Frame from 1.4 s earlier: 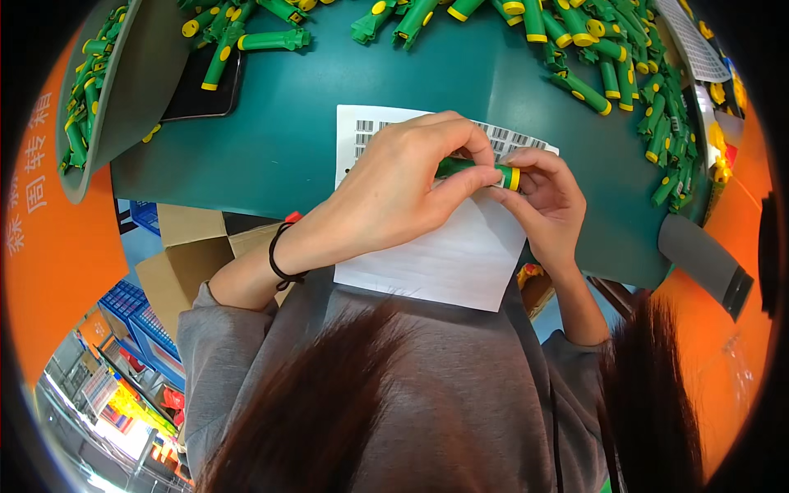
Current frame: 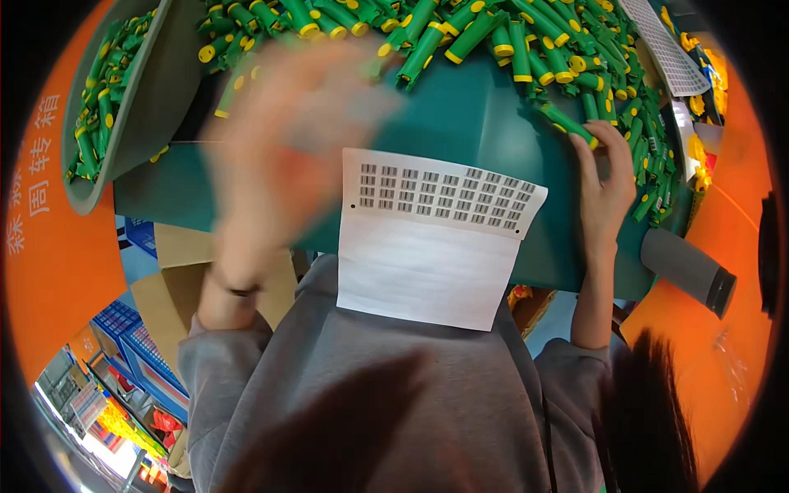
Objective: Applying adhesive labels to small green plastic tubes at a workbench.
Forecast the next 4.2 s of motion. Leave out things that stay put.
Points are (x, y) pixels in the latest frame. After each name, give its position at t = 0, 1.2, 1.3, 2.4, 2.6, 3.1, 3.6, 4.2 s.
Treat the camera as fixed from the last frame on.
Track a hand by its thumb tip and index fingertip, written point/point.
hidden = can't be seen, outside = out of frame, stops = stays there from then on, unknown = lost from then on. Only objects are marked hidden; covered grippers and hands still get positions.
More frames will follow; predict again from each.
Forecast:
green tube with yellow cap: (567, 124) (481, 200) (482, 201) hidden hidden hidden hidden hidden
green tube with yellow cap: hidden hidden hidden hidden (546, 64) (481, 217) (478, 209) (478, 216)
left hand: (353, 107)/(349, 61) (490, 202)/(485, 191) (491, 203)/(484, 192) (194, 66)/(169, 47) (473, 203)/(478, 167) (471, 170)/(469, 162) (486, 211)/(482, 201) (491, 223)/(482, 212)
right hand: (573, 142)/(587, 123) (492, 217)/(499, 183) (492, 218)/(498, 184) (538, 83)/(551, 67) (554, 80)/(569, 64) (501, 236)/(505, 202) (493, 229)/(499, 196) (495, 237)/(500, 202)

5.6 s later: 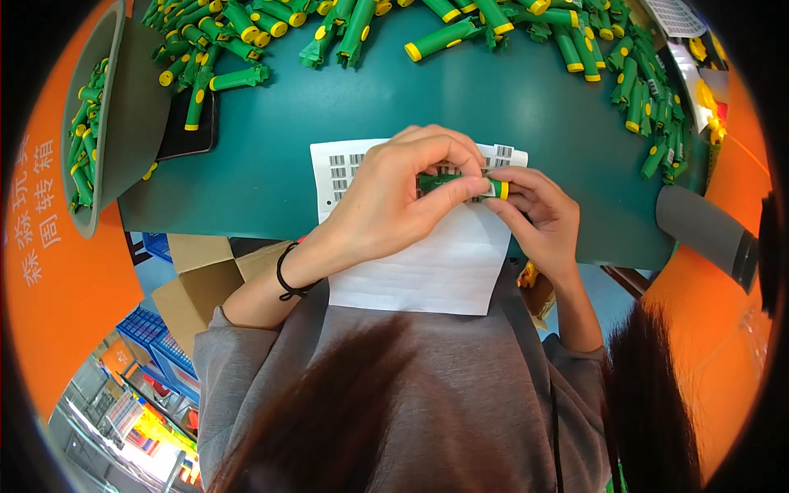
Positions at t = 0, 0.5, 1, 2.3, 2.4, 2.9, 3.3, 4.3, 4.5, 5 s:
white barcode label sheet: (417, 240) (417, 240) (417, 240) (417, 240) (417, 240) (417, 240) (417, 240) (417, 240) (390, 223) (317, 209)
green tube with yellow cap: (441, 39) (441, 39) (441, 39) (506, 192) (499, 193) (477, 182) (475, 179) (431, 126) (303, 62) hidden
left hand: (477, 182)/(472, 172) (475, 190)/(469, 180) (486, 187)/(471, 173) (485, 149)/(483, 133) (485, 145)/(482, 131) (478, 167)/(474, 154) (482, 182)/(476, 173) (459, 115)/(466, 148) (275, 68)/(320, 57) (282, 150)/(258, 111)

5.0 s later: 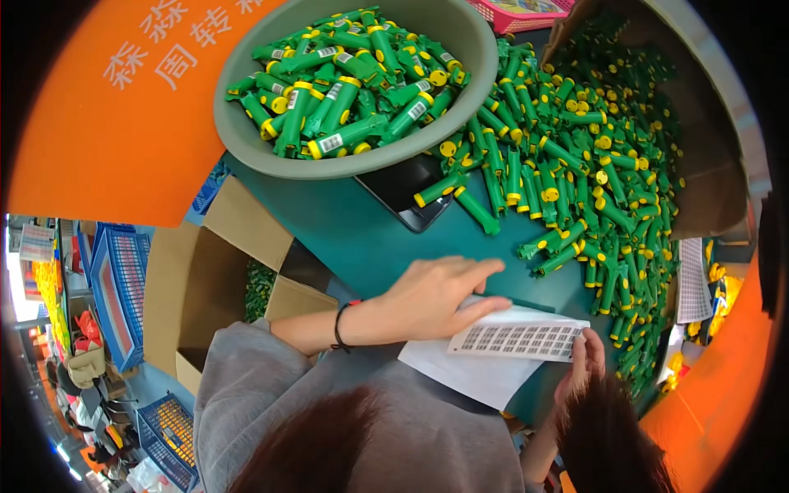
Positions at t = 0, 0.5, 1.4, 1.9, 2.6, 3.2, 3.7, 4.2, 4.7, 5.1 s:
white barcode label sheet: (487, 351) (504, 350) (500, 350) (508, 346) (512, 366) (495, 367) stops
left hand: (487, 299)/(497, 266) (496, 322)/(502, 275) (500, 321)/(509, 287) (495, 309)/(504, 283) (512, 314)/(515, 301) (515, 319)/(531, 295) (513, 314)/(511, 302) (519, 319)/(520, 308) stops
right hand: (578, 343)/(584, 331) (579, 338)/(586, 324) (567, 347)/(582, 322) (572, 348)/(580, 335) (569, 352)/(567, 349) (535, 361)/(541, 348) (551, 350)/(555, 341) (555, 347)/(557, 345) (559, 349)/(566, 336) (550, 349)/(566, 333)

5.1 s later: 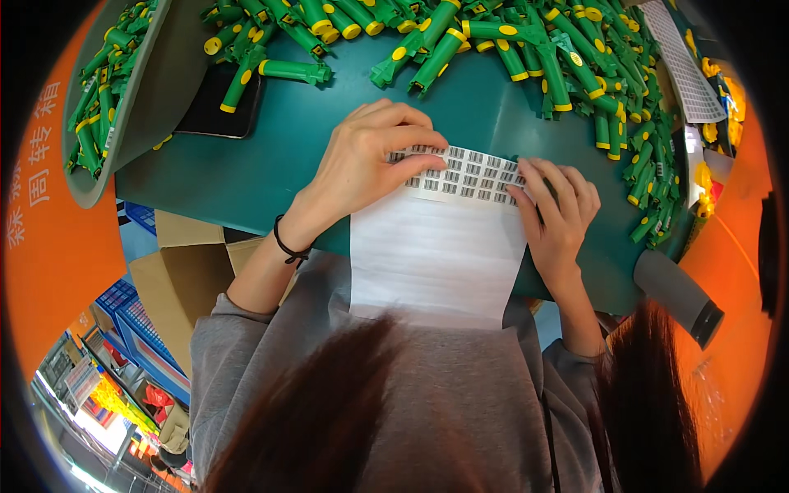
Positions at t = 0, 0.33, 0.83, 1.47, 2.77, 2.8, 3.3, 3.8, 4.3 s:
green tube with yellow cap: (555, 79) (555, 79) (555, 79) (555, 79) (555, 79) (555, 79) (559, 81) (427, 169) (426, 175)
left hand: (436, 165)/(437, 145) (437, 168)/(439, 144) (452, 177)/(456, 155) (446, 180)/(467, 164) (372, 153)/(367, 145) (372, 153)/(367, 145) (370, 142)/(365, 134) (370, 136)/(365, 127) (431, 176)/(428, 169)
right hand: (515, 188)/(524, 160) (492, 186)/(495, 158) (495, 182)/(499, 161) (522, 194)/(531, 177) (540, 177)/(546, 167) (540, 178)/(546, 167) (560, 108)/(579, 94) (455, 191)/(456, 152) (454, 197)/(457, 156)

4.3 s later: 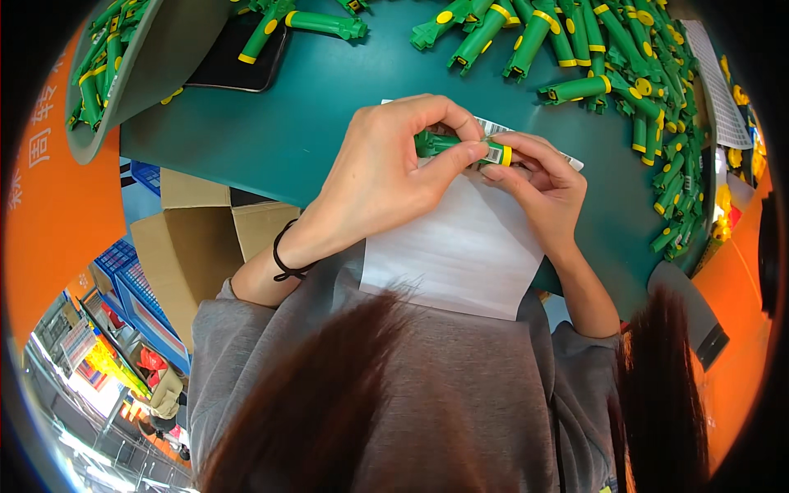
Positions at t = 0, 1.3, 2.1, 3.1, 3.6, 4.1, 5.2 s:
green tube with yellow cap: (576, 90) (572, 93) (495, 158) (490, 154) (505, 173) (510, 195) hidden
green tube with yellow cap: (530, 43) (530, 43) (530, 43) (530, 43) (530, 43) (530, 43) (506, 149)
right hand: (487, 176)/(495, 133) (587, 105)/(591, 74) (506, 176)/(511, 140) (504, 181)/(515, 141) (521, 197)/(528, 149) (618, 181)/(487, 72) (519, 169)/(526, 133)

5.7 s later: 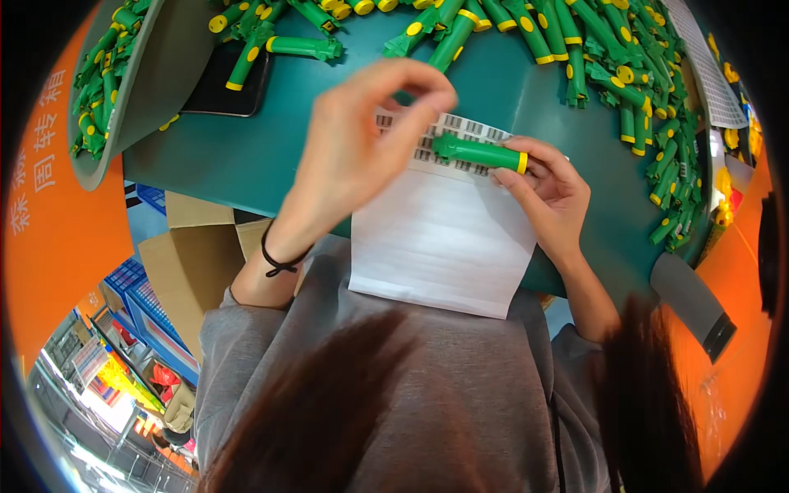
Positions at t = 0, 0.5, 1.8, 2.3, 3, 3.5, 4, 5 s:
green tube with yellow cap: (576, 76) (576, 76) (576, 76) (576, 76) (576, 76) (571, 92) (514, 145) (508, 149)
left hand: (438, 112)/(440, 97) (416, 113)/(413, 102) (485, 156)/(479, 146) (486, 156)/(478, 140) unknown
right hand: (499, 178)/(505, 141) (496, 181)/(500, 144) (497, 182)/(505, 140) (498, 180)/(506, 141) (570, 86)/(588, 80) (569, 102)/(588, 90) (519, 167)/(526, 121) (520, 175)/(536, 134)

